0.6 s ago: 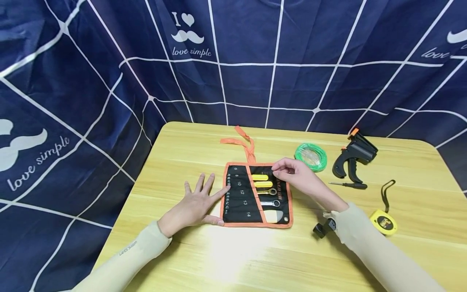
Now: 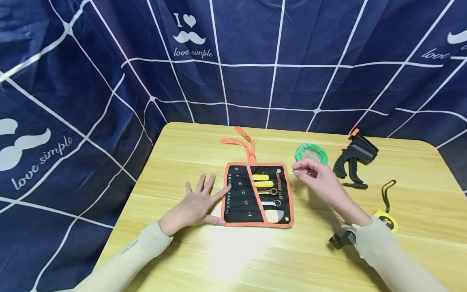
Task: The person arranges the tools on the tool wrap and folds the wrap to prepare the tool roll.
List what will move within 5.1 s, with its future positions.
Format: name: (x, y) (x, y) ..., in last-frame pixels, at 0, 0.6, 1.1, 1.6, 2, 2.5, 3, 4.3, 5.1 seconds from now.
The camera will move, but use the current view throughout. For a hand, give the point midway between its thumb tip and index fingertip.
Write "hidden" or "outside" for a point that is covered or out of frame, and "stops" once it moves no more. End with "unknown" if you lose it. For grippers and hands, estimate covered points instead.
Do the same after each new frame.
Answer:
small black screwdriver: (354, 186) (354, 186) (354, 186) (353, 188) (353, 189) (350, 188) (349, 189) (322, 182) (292, 175)
right hand: (301, 171) (339, 172) (356, 178) (366, 182) (367, 185) (368, 189) (366, 193) (332, 185) (304, 178)

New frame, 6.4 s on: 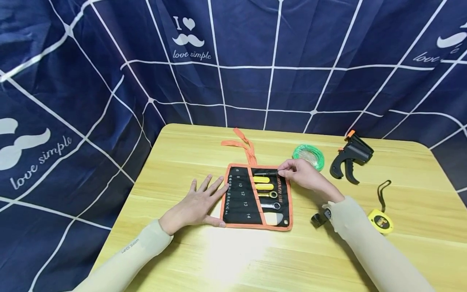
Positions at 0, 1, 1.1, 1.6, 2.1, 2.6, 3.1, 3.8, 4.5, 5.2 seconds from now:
small black screwdriver: (273, 173) (259, 172) stops
right hand: (287, 174) (272, 172) (271, 172) (267, 171) (265, 172) (265, 172) (292, 185) (294, 225) (293, 224) (295, 213)

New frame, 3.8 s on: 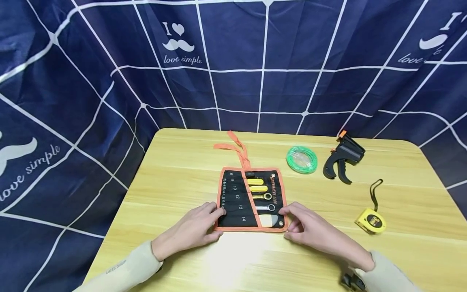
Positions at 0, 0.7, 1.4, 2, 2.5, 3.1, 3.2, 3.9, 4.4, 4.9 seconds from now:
black tool wrap with orange trim: (251, 200) (252, 199) (252, 193) (252, 194) (252, 196) (252, 194) (251, 193) (250, 189) (252, 187) (252, 184)
left hand: (230, 224) (227, 224) (229, 218) (231, 206) (232, 214) (228, 209) (227, 207) (226, 202) (228, 193) (232, 185)
right hand: (288, 227) (288, 226) (289, 215) (287, 205) (286, 215) (288, 208) (288, 208) (282, 188) (278, 191) (280, 185)

